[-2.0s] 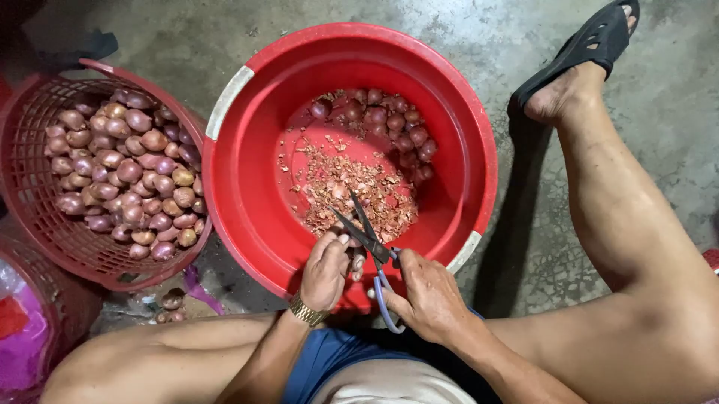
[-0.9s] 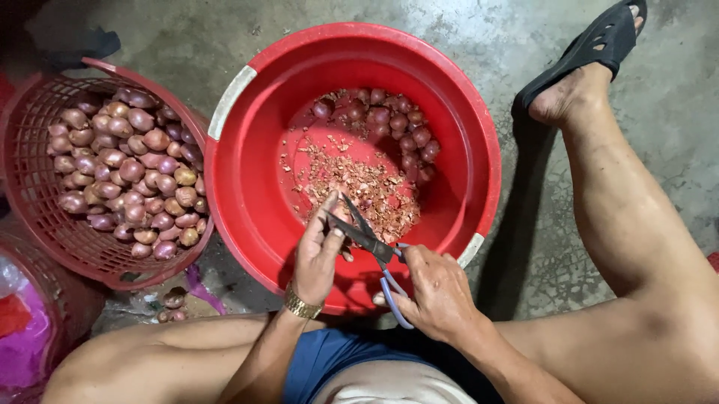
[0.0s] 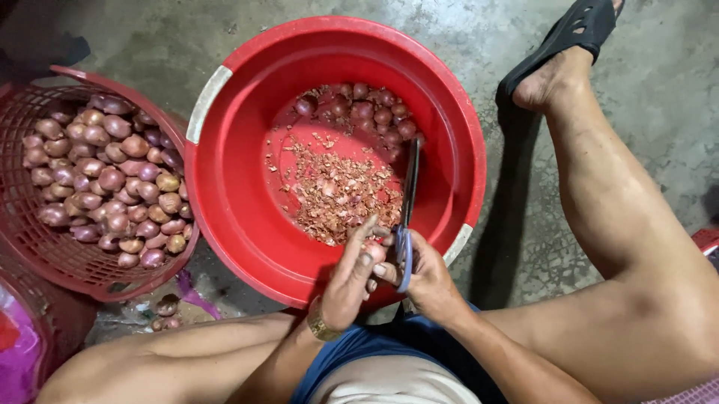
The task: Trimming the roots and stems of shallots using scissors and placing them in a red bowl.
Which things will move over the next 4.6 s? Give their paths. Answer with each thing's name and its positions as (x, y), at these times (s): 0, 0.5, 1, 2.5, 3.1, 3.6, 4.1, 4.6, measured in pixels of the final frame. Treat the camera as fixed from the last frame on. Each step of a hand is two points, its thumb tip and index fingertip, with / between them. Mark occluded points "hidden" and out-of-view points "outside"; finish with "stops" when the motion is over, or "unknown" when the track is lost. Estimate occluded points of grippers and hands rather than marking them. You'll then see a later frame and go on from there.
scissors with lavender handles: (406, 220) (422, 226) (414, 222) (364, 257) (365, 256) (375, 249) (377, 247) (360, 257)
pink-purple shallot: (374, 251) (379, 257) (365, 264) (319, 236) (321, 238) (314, 222) (264, 207) (315, 217)
left hand: (368, 254)/(372, 215) (384, 264)/(387, 239) (370, 258)/(372, 248) (301, 232)/(319, 213) (303, 229)/(326, 223) (296, 216)/(316, 209) (235, 200)/(265, 193) (302, 210)/(318, 198)
right hand: outside/(519, 27) (614, 4)/(521, 31) (379, 273)/(391, 240) (370, 293)/(390, 270) (374, 287)/(396, 279) (376, 282)/(394, 280) (378, 289)/(392, 275) (364, 295)/(383, 258)

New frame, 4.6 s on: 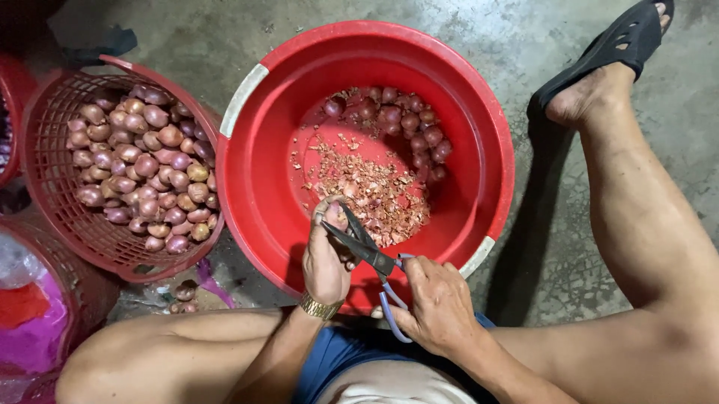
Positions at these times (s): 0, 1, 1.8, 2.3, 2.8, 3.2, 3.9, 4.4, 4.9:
scissors with lavender handles: (380, 261) (413, 243) (444, 235) (429, 244) (394, 264) (385, 256) stops
pink-purple shallot: (334, 217) hidden (66, 151) stops
small purple shallot: hidden hidden hidden (358, 185) (334, 222) (348, 223) (344, 218) (351, 221) (345, 227)
left hand: (326, 210)/(341, 199) (219, 196)/(213, 190) (431, 163)/(424, 164) (346, 169)/(367, 169) (342, 241)/(330, 195) (348, 249)/(342, 210) (343, 230)/(347, 199) (345, 230)/(353, 208) (338, 229)/(362, 207)
right hand: (381, 300)/(402, 265) (408, 271)/(411, 280) (430, 275)/(435, 278) (417, 290)/(420, 282) (395, 306)/(402, 291) (386, 303)/(406, 254) (392, 294)/(411, 271) (397, 287)/(415, 283) (397, 289)/(419, 284)

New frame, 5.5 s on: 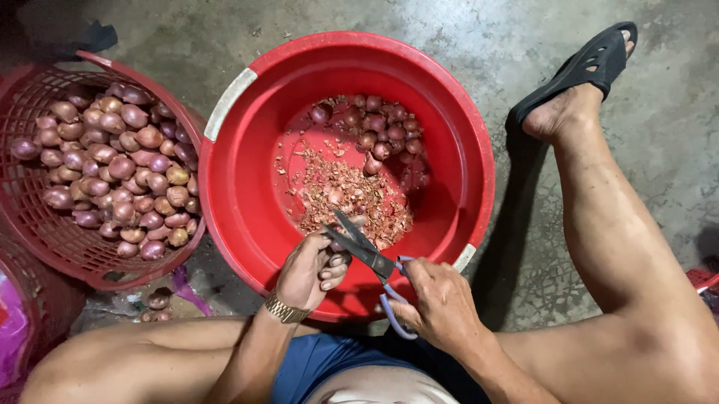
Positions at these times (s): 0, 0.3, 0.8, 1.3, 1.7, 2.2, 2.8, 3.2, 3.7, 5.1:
scissors with lavender handles: (380, 265) (382, 264) (388, 257) (380, 263) (388, 261) (390, 258) (446, 238) (439, 245) (380, 266) (384, 264)
small purple shallot: (337, 241) (334, 241) (329, 225) (333, 236) (337, 233) (338, 235) (382, 261) (381, 264) (329, 232) (340, 232)
left hand: (330, 238)/(359, 219) (325, 235)/(356, 220) (338, 235)/(332, 209) (343, 245)/(328, 226) (351, 234)/(340, 218) (336, 233)/(345, 215) (383, 278)/(397, 238) (390, 277)/(394, 244) (342, 243)/(323, 217) (354, 246)/(336, 218)
right hand: (382, 305)/(402, 267) (386, 304)/(405, 267) (389, 290)/(403, 281) (384, 304)/(401, 276) (391, 291)/(406, 297) (392, 294)/(403, 291) (398, 281)/(417, 251) (404, 264)/(414, 259) (376, 311)/(400, 280) (389, 296)/(405, 295)

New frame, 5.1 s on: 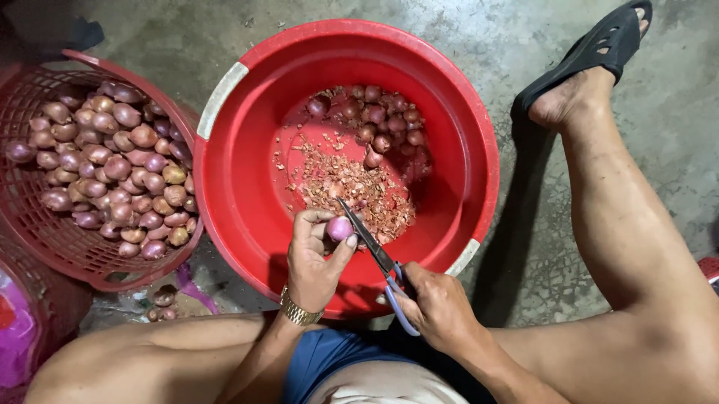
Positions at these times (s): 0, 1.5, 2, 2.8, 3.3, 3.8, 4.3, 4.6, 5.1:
scissors with lavender handles: (383, 260) (515, 221) (460, 232) (377, 261) (386, 259) (379, 257) (388, 256) stops
small purple shallot: (339, 228) (31, 181) stops
left hand: (352, 243)/(332, 216) (399, 175)/(402, 171) (382, 157)/(394, 158) (330, 240)/(336, 219) (313, 222)/(318, 209) (331, 232)/(339, 223) (338, 236)/(326, 213) (349, 245)/(331, 227) (349, 242)/(328, 227)
right hand: (388, 293)/(404, 292) (484, 250)/(473, 245) (433, 263)/(428, 267) (371, 313)/(393, 271) (375, 316)/(401, 278) (380, 300)/(397, 259) (382, 304)/(403, 259) (384, 296)/(407, 255) (384, 298)/(408, 283)

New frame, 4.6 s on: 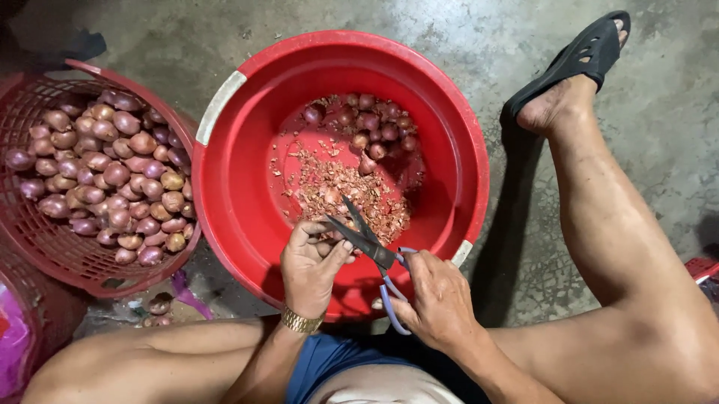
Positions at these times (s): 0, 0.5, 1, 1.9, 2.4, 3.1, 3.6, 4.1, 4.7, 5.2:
scissors with lavender handles: (381, 255) (382, 258) (382, 266) (414, 241) (381, 259) (389, 262) (393, 251) (381, 255) stops
pointed pink shallot: (366, 165) (366, 165) (366, 165) (345, 190) (329, 208) (352, 234) (342, 223) (346, 219) (352, 225) (347, 227)
left hand: (346, 248)/(328, 230) (347, 245)/(326, 230) (343, 238)/(324, 222) (362, 153)/(360, 154) (325, 206)/(323, 188) (352, 240)/(351, 220) (330, 226)/(335, 198) (337, 232)/(333, 222) (350, 237)/(338, 231) (356, 242)/(332, 223)
right hand: (382, 297)/(403, 256) (381, 299)/(405, 284) (385, 298)/(400, 298) (400, 283)/(405, 280) (372, 308)/(395, 278) (384, 297)/(406, 294) (389, 291)/(410, 285) (373, 300)/(403, 260) (391, 289)/(414, 287) (379, 304)/(408, 273)

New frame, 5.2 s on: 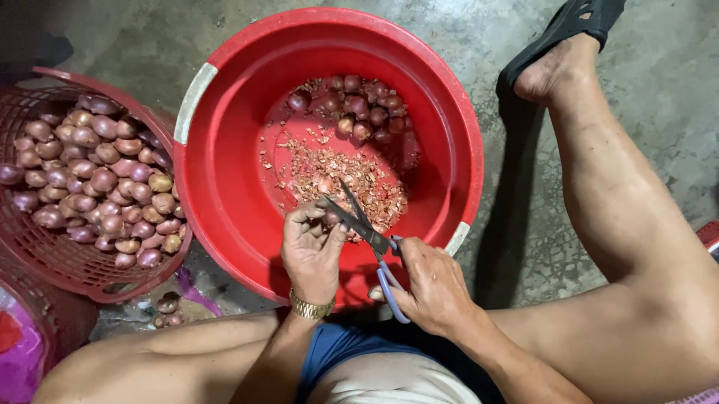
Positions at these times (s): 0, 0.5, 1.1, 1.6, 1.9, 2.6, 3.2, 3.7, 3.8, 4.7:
scissors with lavender handles: (376, 241) (379, 243) (377, 245) (393, 229) (410, 220) (391, 229) (366, 242) (373, 244) (373, 243) (381, 233)
yellowish-brown shallot: (345, 126) (345, 126) (345, 126) (345, 126) (345, 126) (318, 153) (318, 218) (330, 227) (332, 226) (319, 207)
left hand: (346, 231)/(320, 213) (343, 225)/(319, 204) (335, 220)/(330, 206) (146, 215)/(157, 209) (321, 149)/(317, 137) (325, 160)/(316, 132) (339, 232)/(322, 206) (344, 237)/(340, 224) (348, 235)/(341, 232) (299, 206)/(319, 211)
right hand: (372, 292)/(401, 258) (379, 282)/(404, 269) (383, 280)/(409, 272) (389, 261)/(403, 261) (396, 255)/(405, 256) (379, 273)/(388, 269) (374, 283)/(387, 238) (379, 281)/(399, 263) (379, 281)/(399, 268) (383, 277)/(398, 271)

